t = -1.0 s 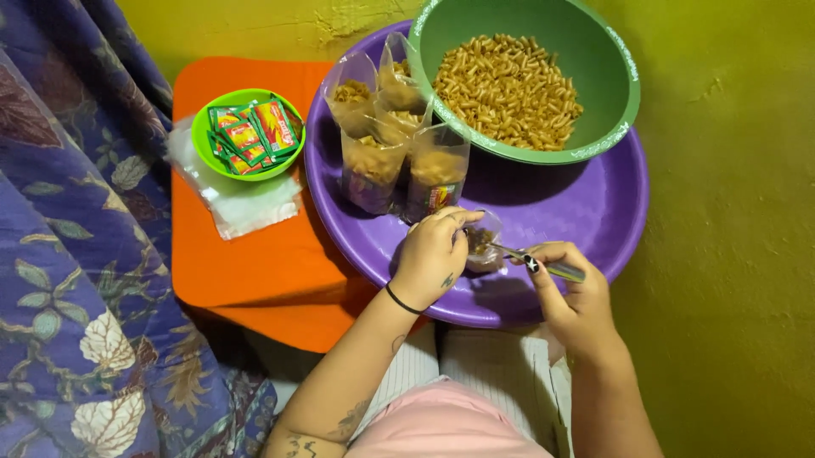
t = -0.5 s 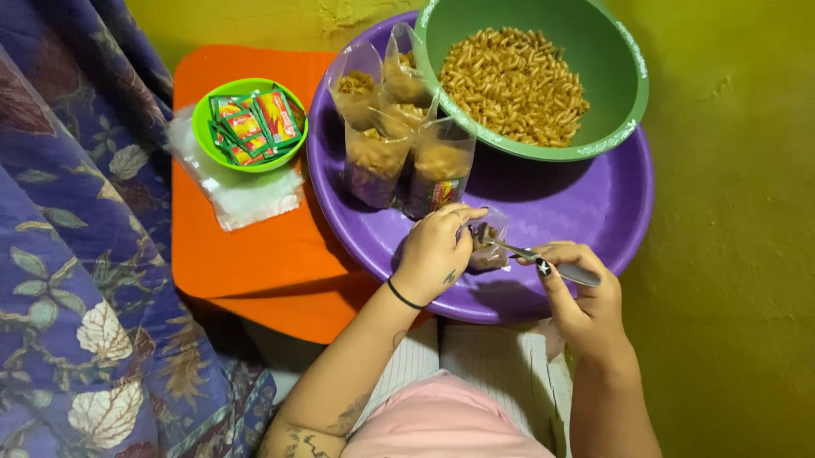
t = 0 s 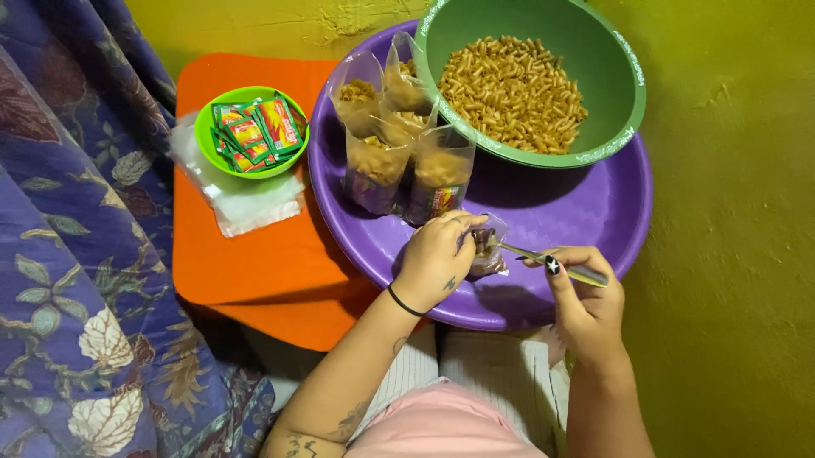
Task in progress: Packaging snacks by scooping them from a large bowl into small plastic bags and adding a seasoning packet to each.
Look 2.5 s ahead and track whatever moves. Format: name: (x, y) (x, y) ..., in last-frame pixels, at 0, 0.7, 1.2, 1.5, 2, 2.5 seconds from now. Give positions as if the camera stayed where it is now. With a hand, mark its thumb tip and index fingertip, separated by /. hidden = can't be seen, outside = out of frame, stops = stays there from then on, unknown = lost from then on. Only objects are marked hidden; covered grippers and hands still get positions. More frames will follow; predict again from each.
metal spoon: (537, 257) (532, 261) (527, 258) (529, 257) (546, 261) (577, 233)
right hand: (547, 264)/(543, 266) (542, 272)/(539, 271) (537, 268)/(534, 268) (544, 269)/(541, 268) (555, 269)/(554, 272) (575, 226)/(578, 229)

